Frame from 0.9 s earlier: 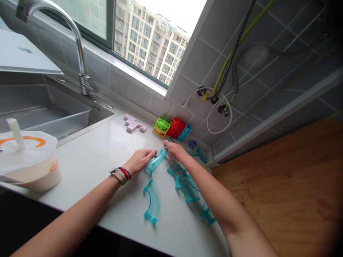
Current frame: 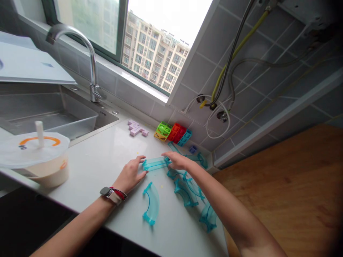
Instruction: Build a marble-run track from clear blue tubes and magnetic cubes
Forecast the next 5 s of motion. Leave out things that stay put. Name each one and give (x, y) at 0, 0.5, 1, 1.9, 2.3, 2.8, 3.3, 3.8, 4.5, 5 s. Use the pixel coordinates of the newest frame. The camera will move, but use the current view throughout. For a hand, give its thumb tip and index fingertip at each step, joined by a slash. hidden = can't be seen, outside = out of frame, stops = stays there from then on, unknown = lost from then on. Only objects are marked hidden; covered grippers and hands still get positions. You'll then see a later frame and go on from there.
clear blue straight track: (156, 166) (157, 166) (157, 165) (156, 165) (156, 165) (155, 164) (155, 163) (155, 164) (148, 159) (147, 158)
clear blue straight half-tube: (156, 163) (157, 164) (157, 163) (156, 163) (156, 162) (155, 162) (155, 162) (155, 162) (148, 158) (146, 156)
left hand: (147, 171)/(147, 159) (146, 170)/(146, 158) (149, 169)/(147, 156) (149, 169)/(147, 157) (149, 169)/(147, 157) (150, 170)/(147, 157) (150, 170)/(147, 158) (150, 170)/(147, 158) (149, 168)/(144, 157) (148, 165)/(143, 154)
right hand: (170, 167)/(161, 156) (168, 170)/(161, 159) (181, 147)/(181, 144) (181, 158)/(182, 152) (180, 160)/(182, 154) (177, 159)/(179, 154) (176, 156)/(177, 149) (175, 160)/(172, 157) (182, 159)/(177, 155) (179, 157)/(176, 154)

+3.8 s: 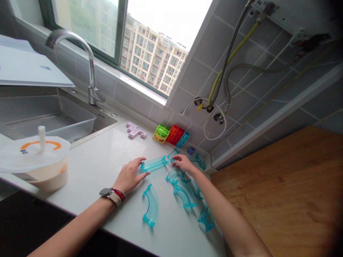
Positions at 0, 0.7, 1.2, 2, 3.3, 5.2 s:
clear blue straight track: (154, 166) (147, 161) (146, 160) (150, 161) stops
clear blue straight half-tube: (154, 164) (147, 160) (146, 158) stops
clear blue straight half-tube: hidden hidden hidden (192, 159) (209, 152) hidden
left hand: (149, 172)/(146, 160) (148, 170)/(143, 159) (147, 167)/(142, 156) (145, 210)/(159, 202) (162, 196)/(167, 186) (175, 154)/(173, 150)
right hand: (174, 162)/(171, 159) (180, 161)/(176, 156) (177, 159)/(175, 155) (200, 161)/(198, 158) (205, 151)/(206, 152) unknown

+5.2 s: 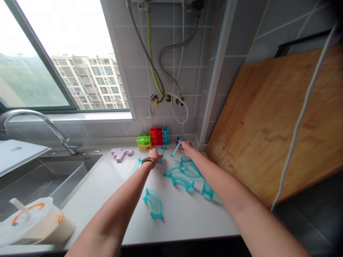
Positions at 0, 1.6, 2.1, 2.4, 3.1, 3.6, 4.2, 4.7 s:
clear blue straight track: (162, 153) (157, 161) (160, 162) (154, 166) stops
clear blue straight half-tube: hidden (181, 147) (165, 167) (154, 164) stops
clear blue curved track: (155, 204) (155, 204) (155, 204) (154, 202) (145, 196) (142, 185) (152, 200) (154, 200)
clear blue curved half-tube: (173, 171) (173, 171) (173, 171) (172, 168) (169, 160) (157, 170) (157, 193) (157, 195)
left hand: (163, 154)/(160, 151) (158, 164)/(154, 160) (156, 174)/(156, 168) (161, 203)/(147, 212) (148, 199)/(144, 188) (139, 187)/(139, 175) (146, 187)/(153, 184) (149, 189)/(155, 190)

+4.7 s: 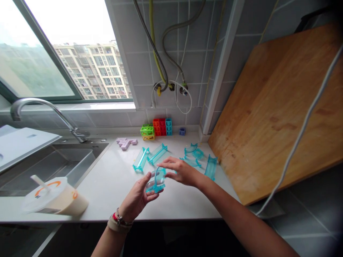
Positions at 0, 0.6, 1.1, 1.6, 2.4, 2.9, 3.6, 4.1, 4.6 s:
clear blue curved track: (156, 181) (145, 172) (146, 174) (145, 176) (142, 179) stops
clear blue curved half-tube: (159, 178) (147, 171) (147, 172) (145, 174) (142, 178) stops
short blue curved half-tube: (192, 161) (192, 161) (192, 161) (192, 161) (180, 147) (159, 150) (159, 168) (162, 184) (161, 177)
short blue curved half-tube: (191, 149) (191, 149) (191, 150) (188, 148) (207, 143) (183, 157) (173, 171) (179, 185) (173, 176)
left hand: (152, 173)/(158, 174) (153, 178)/(148, 173) (156, 174)/(152, 166) unknown
right hand: (165, 176)/(156, 166) (171, 188)/(166, 173) (192, 151)/(188, 146) (188, 150)/(186, 144) (209, 140)/(203, 139) (185, 154)/(181, 153) (178, 159)/(172, 167) (169, 166)/(168, 175) (172, 180)/(170, 164)

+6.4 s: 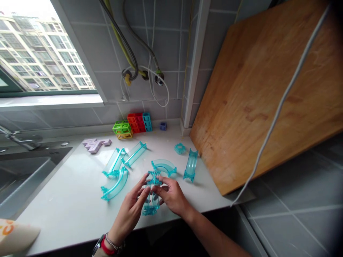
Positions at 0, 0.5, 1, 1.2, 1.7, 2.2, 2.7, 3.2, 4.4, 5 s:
clear blue straight track: (135, 155) (135, 155) (135, 155) (135, 155) (135, 157) (168, 143) stops
clear blue straight half-tube: (135, 153) (135, 153) (135, 153) (135, 153) (135, 155) (168, 142) stops
clear blue curved tube: (164, 166) (164, 166) (164, 166) (164, 166) (164, 166) (164, 166) (164, 166) (162, 166) (163, 140) (162, 141)
short blue curved half-tube: (151, 193) (175, 135) (178, 136) (178, 136) (181, 139) stops
short blue curved half-tube: (155, 193) (177, 135) (179, 136) (178, 136) (182, 140) stops
clear blue straight tube: (191, 166) (191, 166) (191, 166) (191, 166) (191, 166) (191, 166) (188, 167) (182, 162) (193, 151) (198, 158)
left hand: (149, 188)/(147, 173) (144, 201)/(149, 195) (143, 205)/(150, 201) (143, 205)/(150, 202) (144, 204)/(151, 201) (145, 204)/(151, 201) (146, 204)/(152, 200) (153, 163)/(152, 152) (164, 138)/(161, 137) (119, 160)/(110, 155)
right hand: (153, 189)/(152, 178) (173, 140)/(176, 132) (176, 140)/(176, 132) (174, 138)/(174, 131) (138, 156)/(129, 152) (159, 146)/(164, 137) (181, 152)/(187, 146) (160, 173)/(163, 162) (196, 166)/(189, 156) (188, 173)/(182, 172)

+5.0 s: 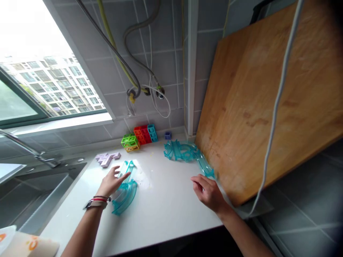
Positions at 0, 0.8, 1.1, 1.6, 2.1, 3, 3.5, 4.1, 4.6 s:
clear blue straight track: (124, 176) (160, 169) (152, 170) (174, 177) stops
clear blue straight half-tube: (124, 174) (160, 168) (152, 168) (174, 175) stops
clear blue curved track: (125, 199) (132, 210) (180, 189) (193, 171) (190, 169) stops
clear blue curved half-tube: (125, 198) (132, 209) (180, 188) (193, 170) (189, 168) stops
left hand: (128, 172)/(120, 167) (163, 169)/(161, 157) (159, 166)/(155, 164) (178, 171)/(175, 168) (136, 150)/(132, 146) (136, 146)/(129, 144) (149, 137)/(146, 125) (152, 137)/(150, 130) (148, 141)/(150, 130)
right hand: (196, 183)/(189, 182) (124, 220)/(133, 207) (174, 200)/(176, 197) (194, 180)/(188, 171) (185, 198)/(181, 201) (182, 195)/(181, 200) (183, 194)/(182, 200) (183, 194)/(183, 199) (157, 141)/(159, 135)

